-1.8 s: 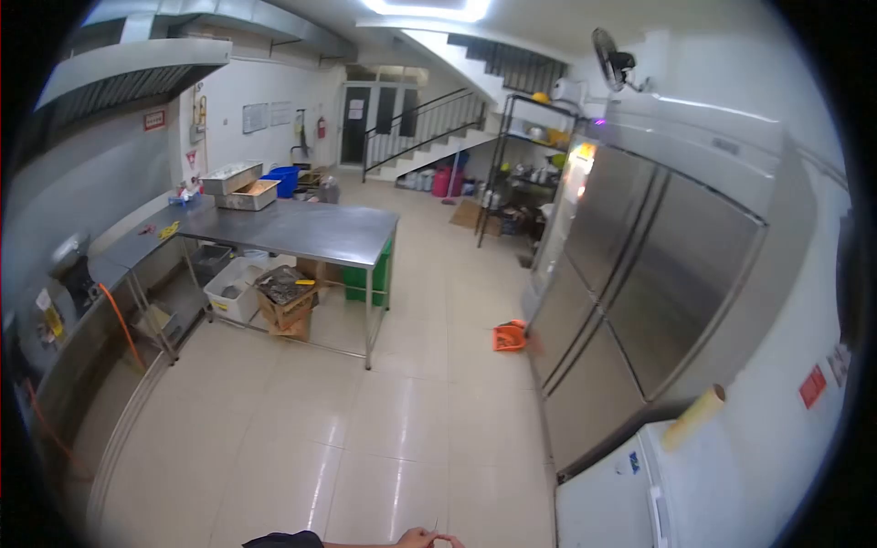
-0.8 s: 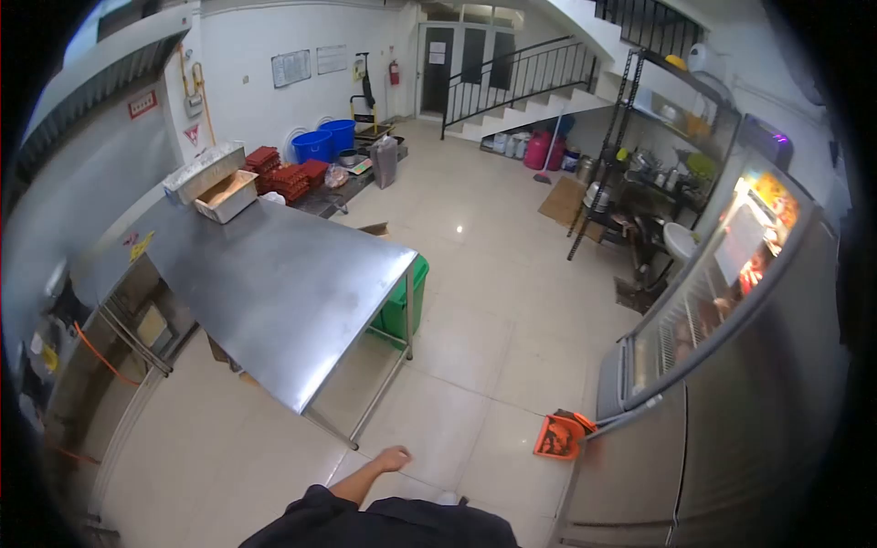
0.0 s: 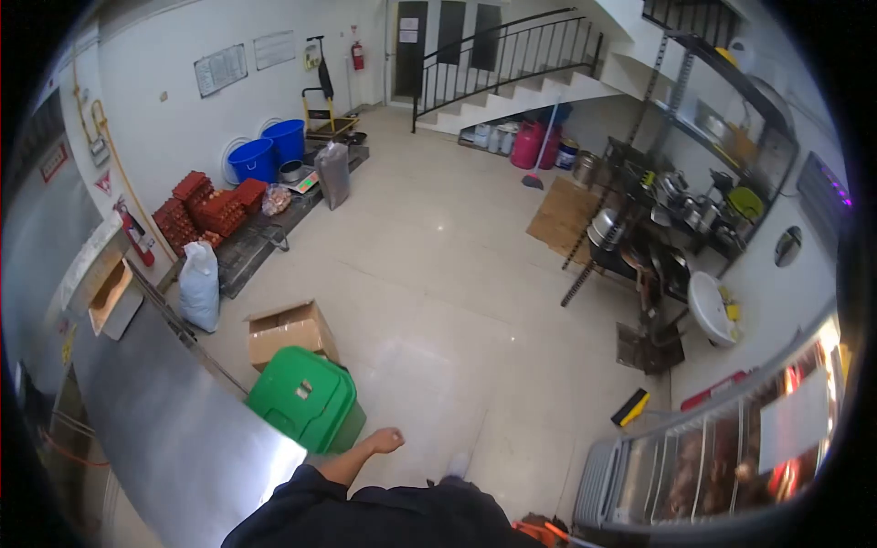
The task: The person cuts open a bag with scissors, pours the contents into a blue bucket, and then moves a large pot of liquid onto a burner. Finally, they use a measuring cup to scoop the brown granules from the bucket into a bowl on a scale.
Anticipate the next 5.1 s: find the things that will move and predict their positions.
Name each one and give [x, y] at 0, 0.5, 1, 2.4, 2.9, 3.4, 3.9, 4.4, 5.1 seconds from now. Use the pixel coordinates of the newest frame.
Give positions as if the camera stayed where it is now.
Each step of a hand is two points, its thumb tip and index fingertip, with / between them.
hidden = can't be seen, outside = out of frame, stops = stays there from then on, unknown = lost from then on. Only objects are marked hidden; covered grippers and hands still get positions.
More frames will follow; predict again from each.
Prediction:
red-handled scissors: hidden [510, 274] hidden [337, 139] [331, 148] stops
translucent plastic sack with blue print: [333, 175] [333, 175] [333, 175] [332, 161] [332, 166] [332, 164] [333, 161] [333, 158] [339, 140]
left hand: [403, 439]/[399, 443] [361, 343]/[363, 351] [351, 199]/[349, 205] [329, 139]/[326, 140] [328, 147]/[327, 149] [327, 149]/[325, 151] [328, 150]/[326, 152] [327, 152]/[325, 152] [336, 140]/[334, 139]
right hand: [498, 532]/[499, 545] [507, 275]/[512, 281] [451, 253]/[456, 255] [336, 137]/[334, 141] [330, 146]/[329, 149] stops

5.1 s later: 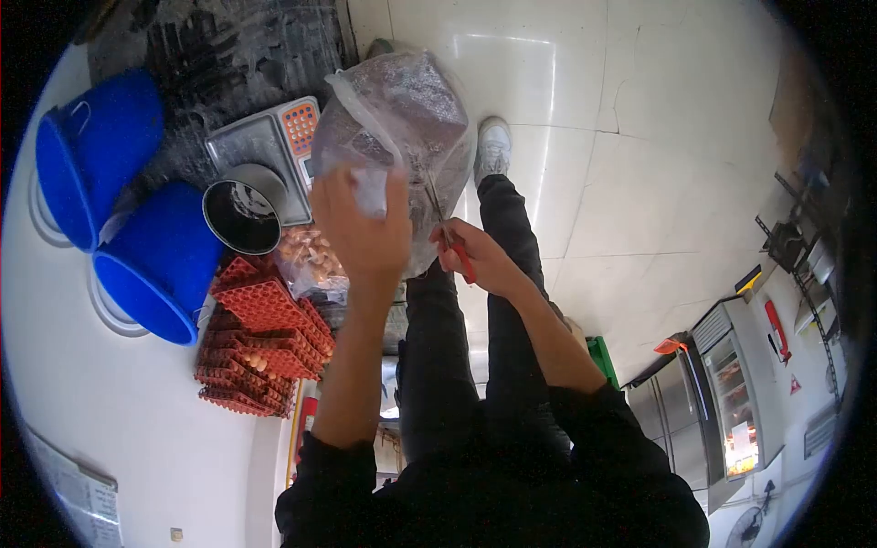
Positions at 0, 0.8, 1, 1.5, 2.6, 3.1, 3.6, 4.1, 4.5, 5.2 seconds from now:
red-handled scissors: [447, 236] [391, 167] [400, 168] [393, 150] [499, 173] [487, 219] [481, 205] [462, 278] [376, 309] [272, 308]
translucent plastic sack with blue print: [397, 144] [423, 138] [419, 138] [409, 129] [386, 126] [395, 145] [396, 149] [397, 156] [397, 156] [383, 152]
left hand: [394, 174]/[363, 173] [388, 112]/[374, 122] [384, 111]/[372, 122] [364, 124]/[349, 136] [457, 172]/[447, 140] [425, 232]/[411, 214] [438, 230]/[429, 218] [456, 332]/[462, 312] [340, 333]/[352, 333] [373, 344]/[368, 339]
right hand: [440, 251]/[435, 237] [409, 202]/[405, 184] [418, 199]/[413, 186] [397, 170]/[400, 165] [489, 198]/[491, 182] [500, 248]/[503, 230] [496, 239]/[499, 214] [449, 350]/[446, 333] [427, 316]/[427, 306] [376, 283]/[368, 262]

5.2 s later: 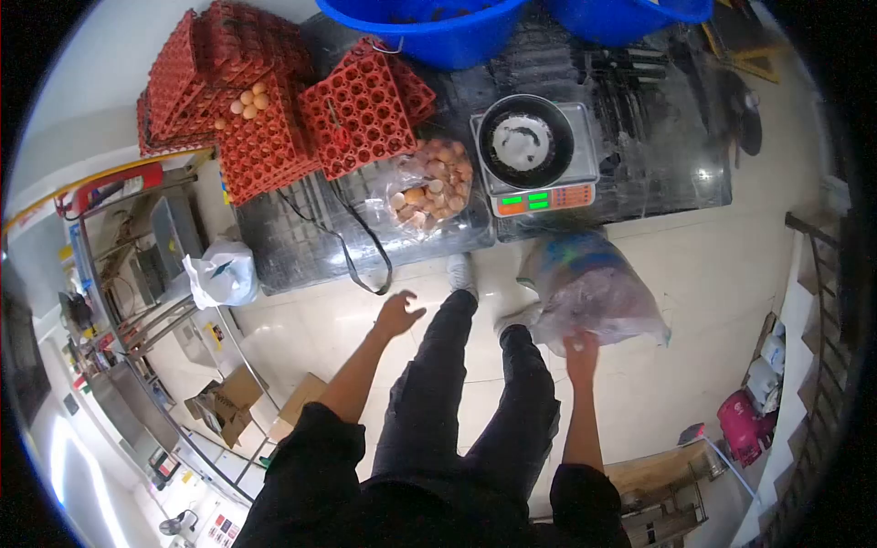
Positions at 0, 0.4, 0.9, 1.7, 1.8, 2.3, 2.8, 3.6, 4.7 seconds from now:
translucent plastic sack with blue print: [592, 292] [596, 301] [595, 300] [593, 289] [594, 291] [607, 306] [613, 365] [616, 402] [605, 27]
left hand: [424, 311]/[413, 297] [491, 337]/[481, 332] [545, 334]/[547, 337] [537, 386]/[538, 378] [493, 401]/[495, 397] [472, 432]/[474, 429] [515, 406]/[516, 401] [563, 482]/[574, 457] [732, 347]/[706, 289]
right hand: [565, 337]/[574, 326] [590, 355]/[609, 345] [584, 342]/[578, 339] [569, 324]/[572, 326] [573, 334]/[583, 331] [615, 358]/[624, 351] [624, 467]/[635, 444] unknown

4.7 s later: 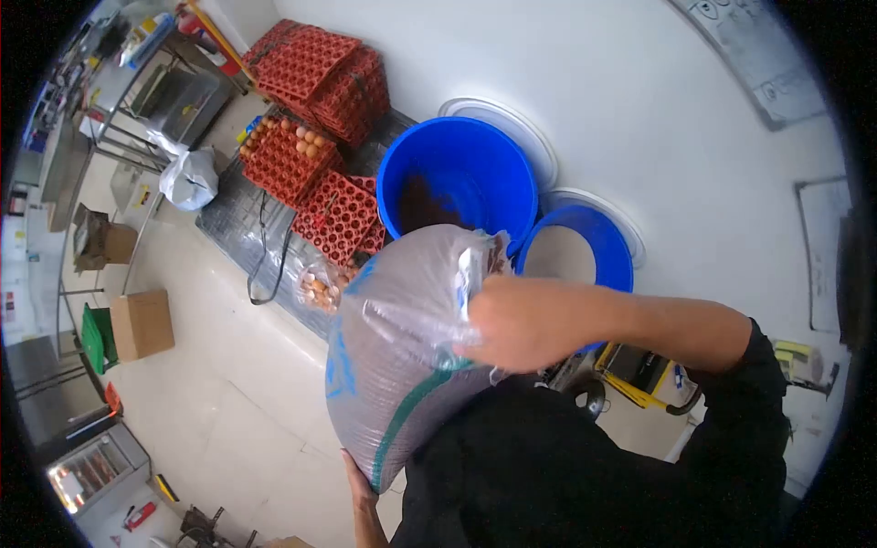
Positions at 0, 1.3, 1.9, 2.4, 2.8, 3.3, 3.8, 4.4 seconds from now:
translucent plastic sack with blue print: [408, 342] [490, 166] [464, 209] [480, 193] [468, 203] [465, 217] [472, 192] [482, 181]
left hand: [340, 450]/[359, 438] [513, 196]/[503, 209] [414, 233]/[407, 254] [448, 208]/[437, 222] [438, 220]/[430, 229] [437, 238]/[434, 251] [450, 228]/[449, 233] [467, 228]/[463, 234]
right hand: [476, 354]/[498, 344] [502, 197]/[494, 205] [519, 227]/[518, 233] [540, 223]/[537, 227] [521, 223]/[525, 233] [524, 228]/[541, 231] [542, 204]/[547, 207] [563, 179]/[568, 185]

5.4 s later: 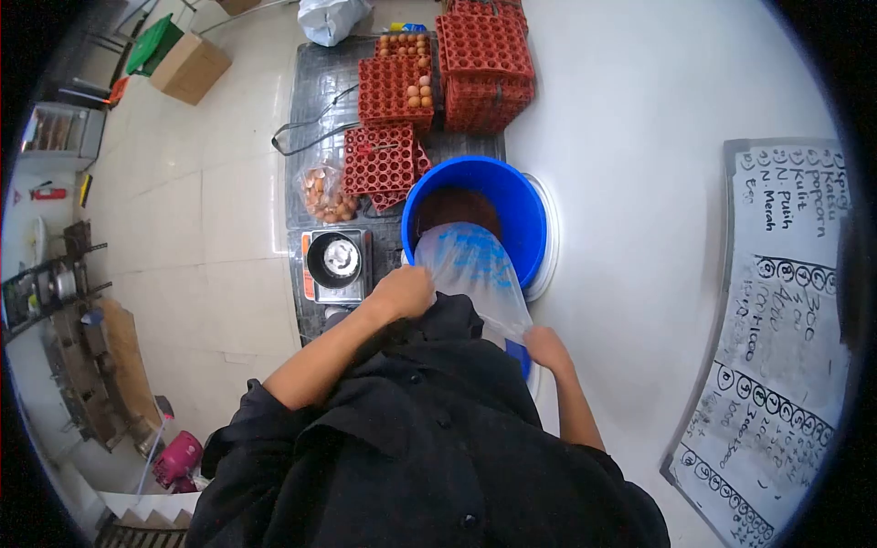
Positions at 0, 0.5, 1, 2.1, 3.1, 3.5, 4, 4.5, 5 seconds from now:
translucent plastic sack with blue print: [473, 271] [505, 256] [539, 253] [482, 276] [542, 231] [544, 236] [589, 201] [506, 146] [458, 203]
left hand: [429, 292]/[419, 291] [474, 241]/[458, 245] [519, 214]/[503, 224] [417, 242]/[411, 246] [489, 262]/[497, 194] [521, 239]/[530, 230] [593, 166]/[584, 160] [485, 70]/[483, 76] [327, 149]/[340, 153]
right hand: [527, 339]/[530, 345] [560, 311]/[558, 321] [597, 302]/[599, 318] [557, 312]/[552, 313] [560, 279]/[557, 285] [575, 260]/[559, 261] [472, 289]/[495, 270] [542, 238]/[539, 235] [542, 256]/[542, 256]

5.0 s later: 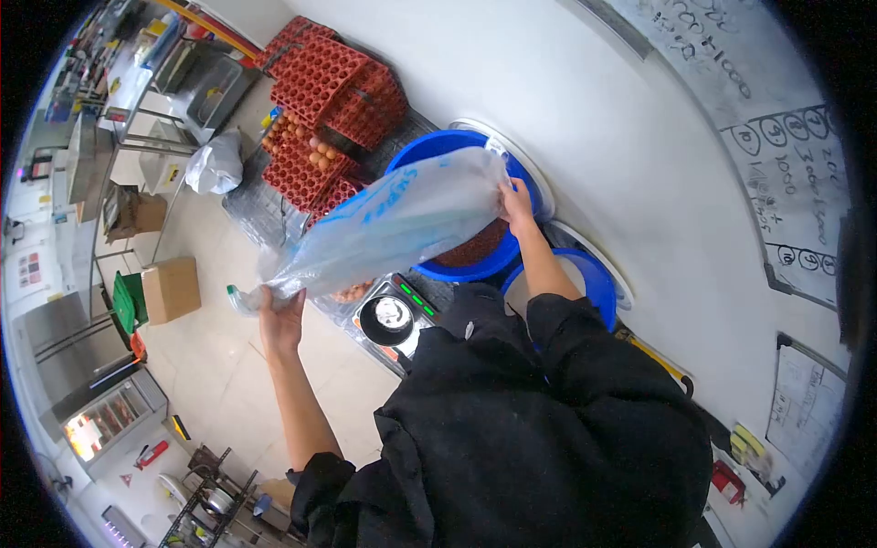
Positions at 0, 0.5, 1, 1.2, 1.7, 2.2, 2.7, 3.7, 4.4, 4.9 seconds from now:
translucent plastic sack with blue print: [384, 222] [384, 258] [371, 259] [370, 245] [374, 264] [371, 285] [368, 293] [302, 380] [434, 529] [386, 534]
left hand: [262, 286]/[276, 276] [274, 325]/[293, 315] [261, 310]/[267, 307] [259, 308]/[242, 300] [278, 334]/[267, 321] [281, 372]/[286, 357] [357, 345]/[369, 339] [330, 420]/[331, 409] [460, 534]/[455, 531] [412, 538]/[407, 534]
right hand: [501, 184]/[502, 183] [493, 196]/[494, 201] [496, 184]/[493, 190] [502, 177]/[499, 182] [498, 198]/[497, 207] [443, 211]/[443, 214] [379, 375]/[374, 371] [384, 271]/[388, 271] [359, 416]/[360, 411] [358, 411]/[361, 409]

